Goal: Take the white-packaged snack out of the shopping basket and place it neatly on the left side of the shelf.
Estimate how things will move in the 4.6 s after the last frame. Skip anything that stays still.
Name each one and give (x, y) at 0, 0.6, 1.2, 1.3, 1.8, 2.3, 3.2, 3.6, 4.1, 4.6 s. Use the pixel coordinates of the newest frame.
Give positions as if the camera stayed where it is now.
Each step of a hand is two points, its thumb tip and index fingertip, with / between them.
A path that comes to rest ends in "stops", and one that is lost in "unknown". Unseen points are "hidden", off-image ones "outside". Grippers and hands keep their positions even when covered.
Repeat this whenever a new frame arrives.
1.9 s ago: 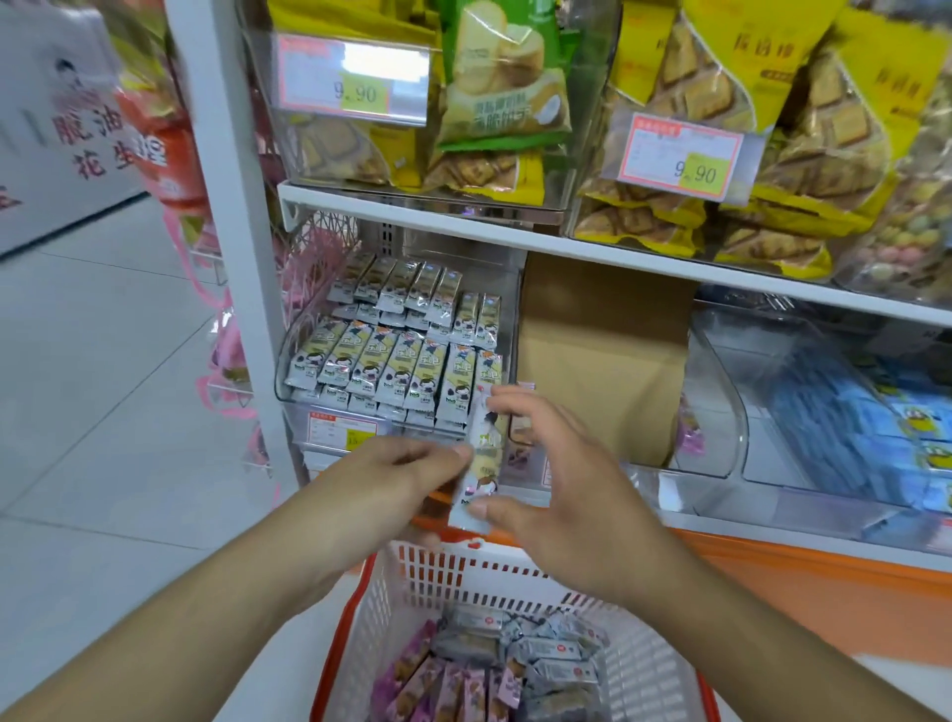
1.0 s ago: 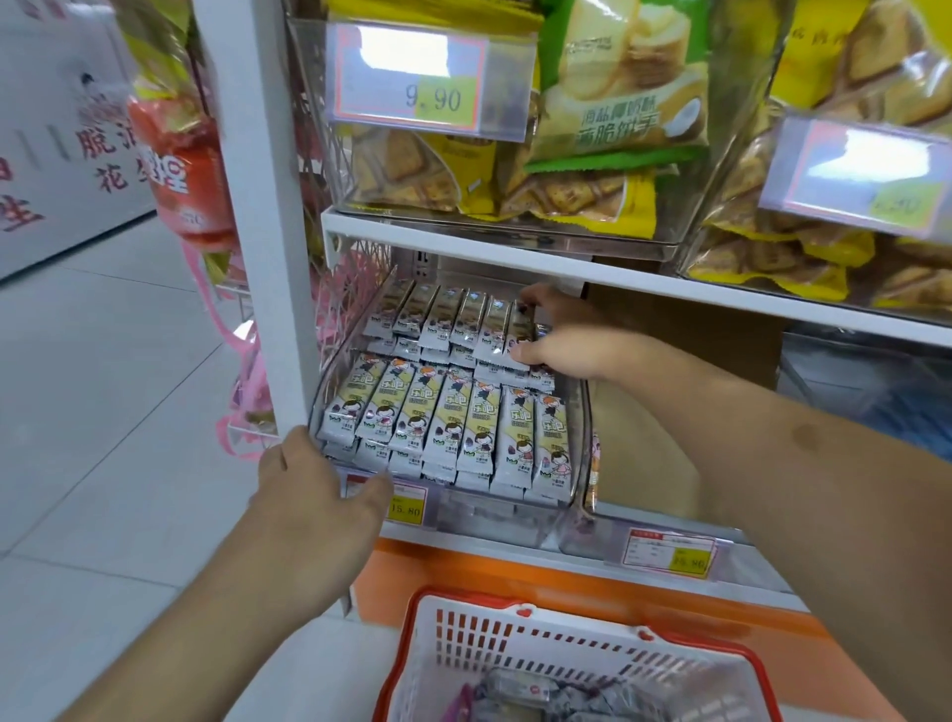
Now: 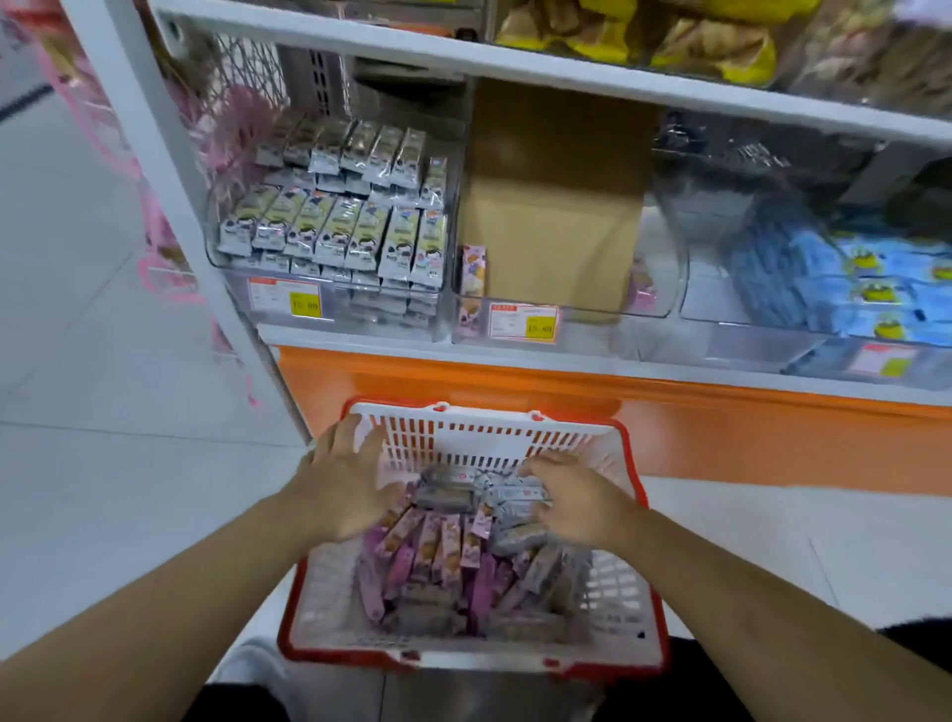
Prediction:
white snack bar packet: hidden (510, 540) (470, 477) (474, 446) (443, 326) (414, 331) (434, 163) stops
left hand: (405, 476)/(378, 418) (417, 519)/(371, 458) (440, 446)/(430, 458) (470, 436)/(463, 440) (429, 325)/(417, 306) (444, 285)/(429, 305) (250, 244)/(172, 227) (277, 247)/(205, 232) (289, 274)/(219, 250) (385, 484)/(333, 430)
right hand: (531, 503)/(520, 468) (539, 576)/(526, 570) (486, 442)/(476, 424) (505, 407)/(488, 388) (503, 338)/(486, 296) (407, 376)/(431, 276) (412, 177)/(446, 117) (413, 173)/(439, 115) (454, 192)/(453, 138) (558, 530)/(550, 509)

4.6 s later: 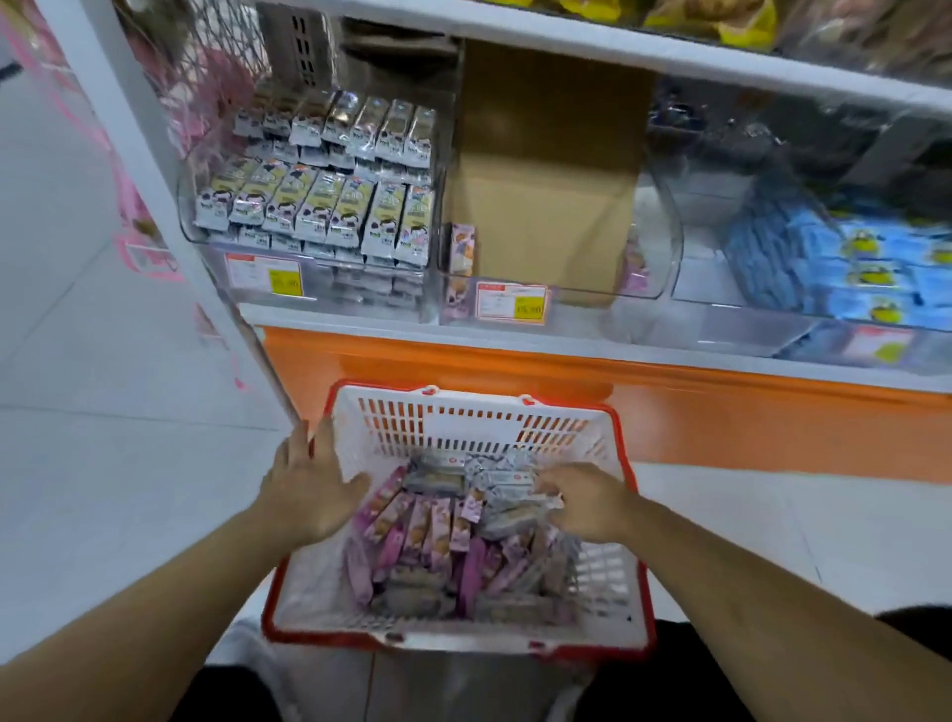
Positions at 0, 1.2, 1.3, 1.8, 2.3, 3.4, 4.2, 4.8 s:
white snack bar packet: (516, 517) (483, 474) (490, 447) (450, 347) (420, 324) (412, 198) stops
left hand: (371, 467)/(318, 413) (491, 466)/(472, 437) (502, 481)/(481, 434) (449, 360)/(448, 308) (396, 264)/(380, 231) (414, 218)/(413, 135) (406, 229)/(399, 141) (358, 472)/(312, 422)
right hand: (547, 513)/(539, 493) (487, 433)/(489, 422) (471, 407)/(482, 410) (453, 296)/(457, 299) (426, 348)/(424, 339) (448, 268)/(459, 248) (459, 283)/(462, 265) (505, 477)/(505, 465)

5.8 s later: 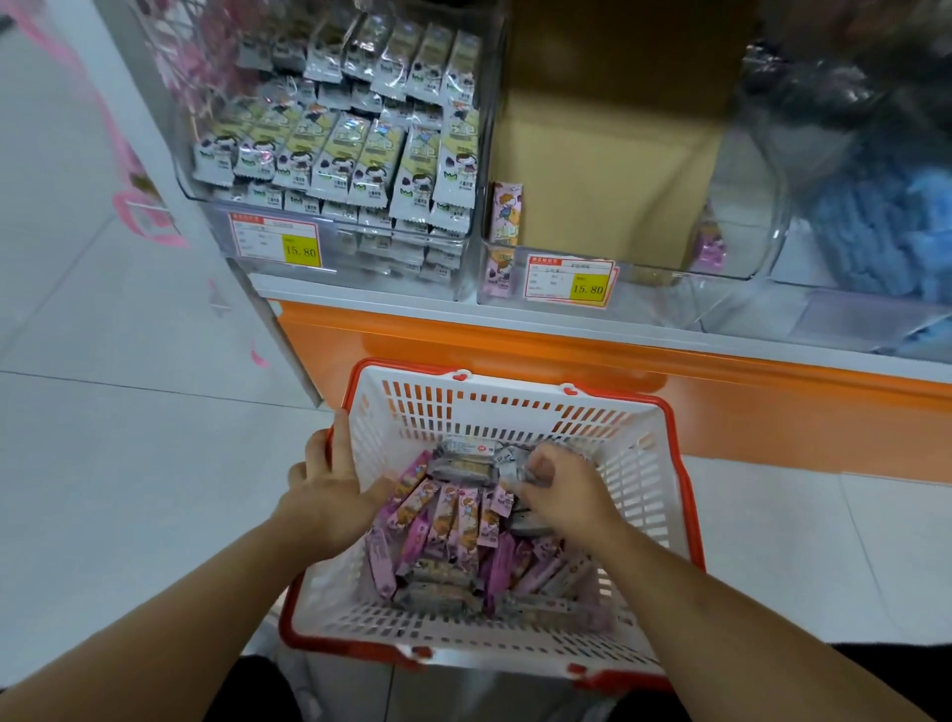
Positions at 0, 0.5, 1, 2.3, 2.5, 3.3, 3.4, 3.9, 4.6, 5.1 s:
white snack bar packet: (513, 466) (481, 383) (480, 284) (423, 270) (412, 265) (412, 145) stops
left hand: (393, 469)/(337, 410) (439, 341)/(469, 366) (485, 323)/(442, 311) (468, 358)/(404, 150) (437, 327)/(411, 148) (418, 171)/(426, 67) (419, 169)/(431, 67) (408, 130)/(395, 53) (393, 460)/(337, 401) (406, 464)/(339, 403)
right hand: (513, 483)/(532, 483) (495, 341)/(516, 342) (518, 271)/(518, 269) (437, 284)/(464, 300) (429, 277)/(446, 308) (463, 306)/(463, 293) (462, 295)/(457, 285) (481, 307)/(481, 307) (545, 447)/(540, 456) (563, 523)/(556, 509)

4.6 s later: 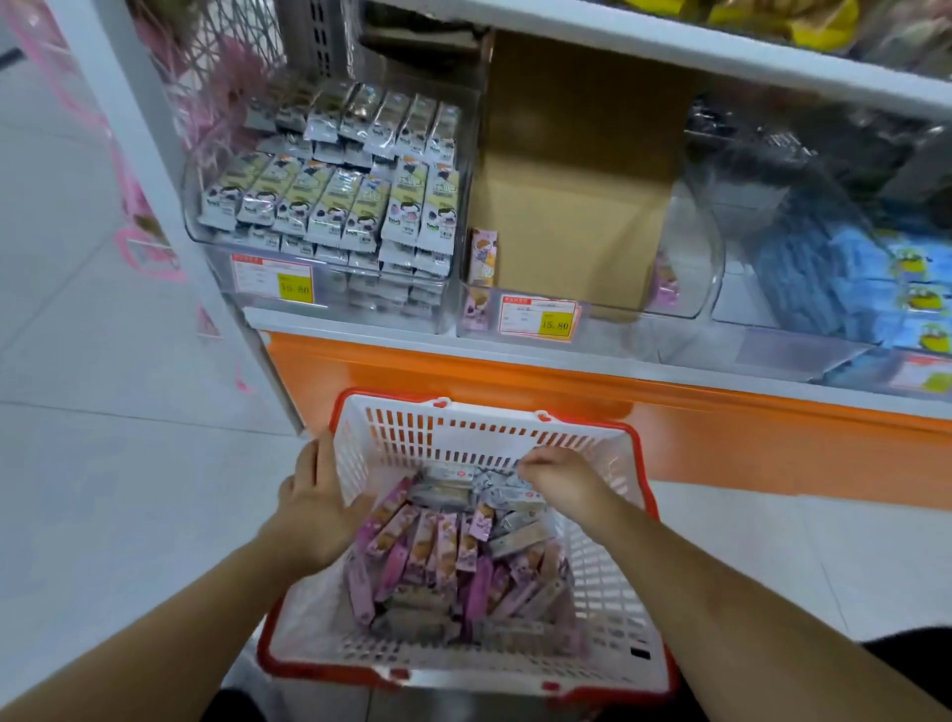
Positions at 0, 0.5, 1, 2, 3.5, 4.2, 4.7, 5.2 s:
white snack bar packet: (518, 539) (514, 540) (500, 447) (444, 294) (364, 187) stops
left hand: (375, 484)/(322, 428) (387, 488)/(323, 429) (410, 411)/(396, 431) (452, 383)/(446, 240) (371, 209)/(369, 120) (357, 343)/(348, 327) (375, 491)/(320, 435) (384, 489)/(323, 436)
right hand: (519, 471)/(515, 479) (538, 546)/(531, 533) (517, 448)/(502, 413) (480, 286)/(452, 276) (445, 345)/(435, 331) (511, 394)/(505, 403) (517, 503)/(515, 485) (502, 523)/(509, 510)

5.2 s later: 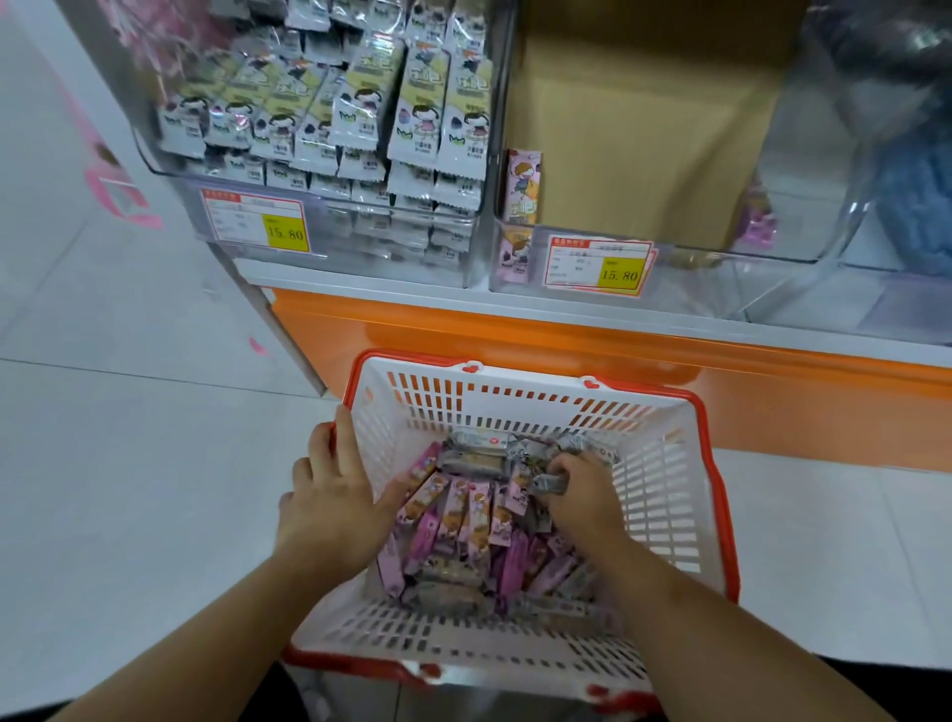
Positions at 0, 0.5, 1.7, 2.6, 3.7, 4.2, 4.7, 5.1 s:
white snack bar packet: (547, 482) (491, 427) (421, 228) (370, 206) (323, 84) stops
left hand: (408, 466)/(339, 407) (413, 401)/(387, 393) (379, 253)/(381, 139) (410, 307)/(353, 54) (324, 112)/outside (250, 74)/(251, 67) (372, 452)/(323, 417) (378, 448)/(327, 414)
right hand: (540, 496)/(548, 483) (500, 383)/(499, 374) (472, 216)/(479, 222) (407, 227)/(410, 256) (454, 311)/(449, 318) (550, 316)/(538, 330) (552, 455)/(542, 449) (472, 464)/(493, 429)

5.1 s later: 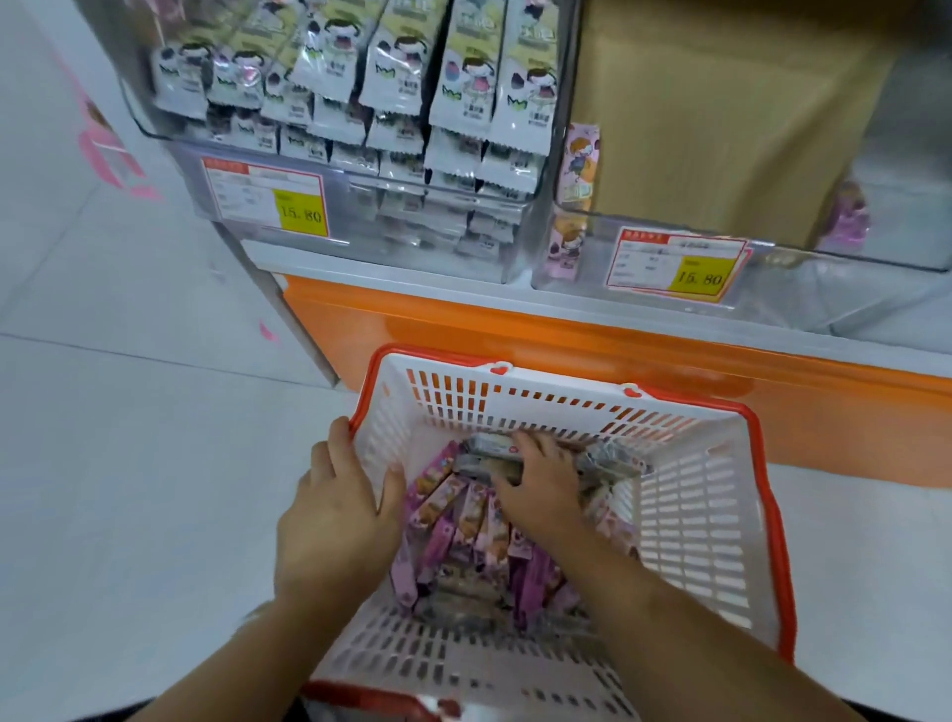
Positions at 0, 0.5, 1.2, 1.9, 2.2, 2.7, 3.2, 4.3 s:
white snack bar packet: (491, 467) (498, 462) (446, 442) (204, 43) outside (275, 4) (275, 39) (275, 39)
left hand: (396, 457)/(341, 416) (397, 460)/(340, 418) (473, 436)/(444, 455) outside/(215, 55) (77, 51)/(117, 82) (99, 65)/(82, 93) (158, 182)/(172, 229) (407, 462)/(345, 409)
right hand: (493, 470)/(516, 432) (523, 482)/(523, 464) (504, 397)/(453, 324) (147, 109)/outside outside (218, 25)/outside (257, 47)/outside (460, 488)/(463, 484)

